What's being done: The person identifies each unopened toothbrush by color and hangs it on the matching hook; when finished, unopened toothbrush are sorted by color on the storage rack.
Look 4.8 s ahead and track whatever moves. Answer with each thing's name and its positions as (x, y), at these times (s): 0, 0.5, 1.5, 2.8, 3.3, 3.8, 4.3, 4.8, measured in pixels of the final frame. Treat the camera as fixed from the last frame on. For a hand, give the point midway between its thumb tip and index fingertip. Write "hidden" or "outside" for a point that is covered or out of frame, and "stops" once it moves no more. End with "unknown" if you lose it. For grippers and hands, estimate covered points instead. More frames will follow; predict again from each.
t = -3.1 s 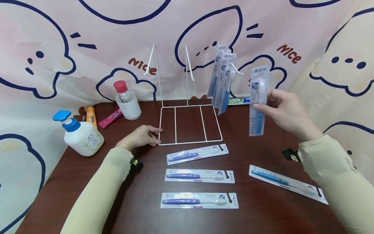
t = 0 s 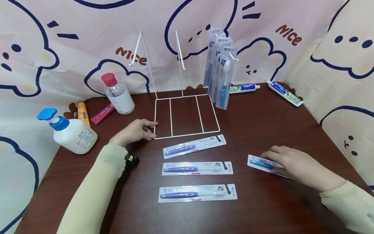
packaged blue toothbrush: (276, 169) (274, 169) (265, 133) (270, 124) (248, 97) (245, 92) (236, 88) (228, 84)
right hand: (262, 166) (258, 165) (252, 121) (284, 132) (256, 115) (248, 109) (237, 103) (222, 99)

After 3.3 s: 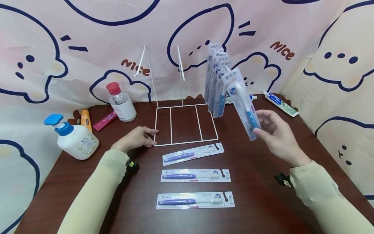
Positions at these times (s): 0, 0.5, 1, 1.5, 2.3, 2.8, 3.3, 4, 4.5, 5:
packaged blue toothbrush: (243, 105) (237, 100) (231, 97) (225, 93) (217, 90) stops
packaged purple toothbrush: (193, 153) (193, 153) (193, 153) (193, 153) (193, 153) (193, 153) (193, 154) (204, 138) (209, 130) (213, 120)
right hand: (251, 123) (244, 117) (234, 111) (220, 107) (226, 118) (205, 148) (207, 152) (211, 135) (217, 130) (216, 108)

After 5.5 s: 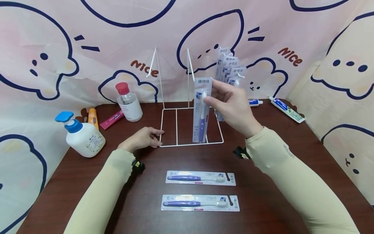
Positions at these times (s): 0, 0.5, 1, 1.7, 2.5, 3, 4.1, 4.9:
packaged purple toothbrush: (202, 112) (195, 105) (194, 96) (190, 81) (187, 78) stops
packaged purple toothbrush: (200, 178) (200, 178) (200, 178) (200, 178) (200, 178) (201, 178) (210, 157) (224, 141)
right hand: (201, 91) (195, 83) (194, 75) (191, 61) (192, 83) (208, 172) (221, 162) (227, 136)

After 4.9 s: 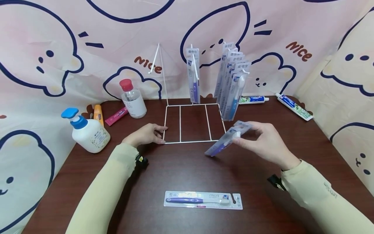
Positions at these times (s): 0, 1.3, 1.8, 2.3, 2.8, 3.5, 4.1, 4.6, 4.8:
packaged purple toothbrush: (227, 139) (212, 130) (201, 105) (196, 100) (193, 88) stops
packaged purple toothbrush: (203, 200) (203, 200) (203, 200) (203, 200) (203, 200) (203, 200) (203, 200) (202, 208) (205, 204)
right hand: (230, 134) (203, 131) (193, 104) (188, 98) (186, 85) (190, 85) (209, 177) (219, 212) (224, 209)

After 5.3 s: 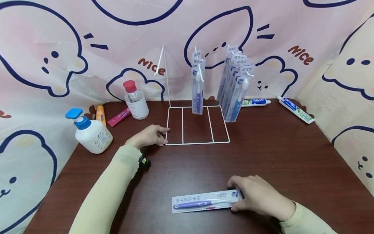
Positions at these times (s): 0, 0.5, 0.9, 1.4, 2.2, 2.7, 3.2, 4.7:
packaged purple toothbrush: (209, 201) (223, 178) (224, 173) (240, 154) (203, 115) (198, 108) (196, 95) (198, 93)
right hand: (227, 200) (236, 179) (236, 173) (242, 151) (203, 94) (196, 89) (194, 81) (212, 129)

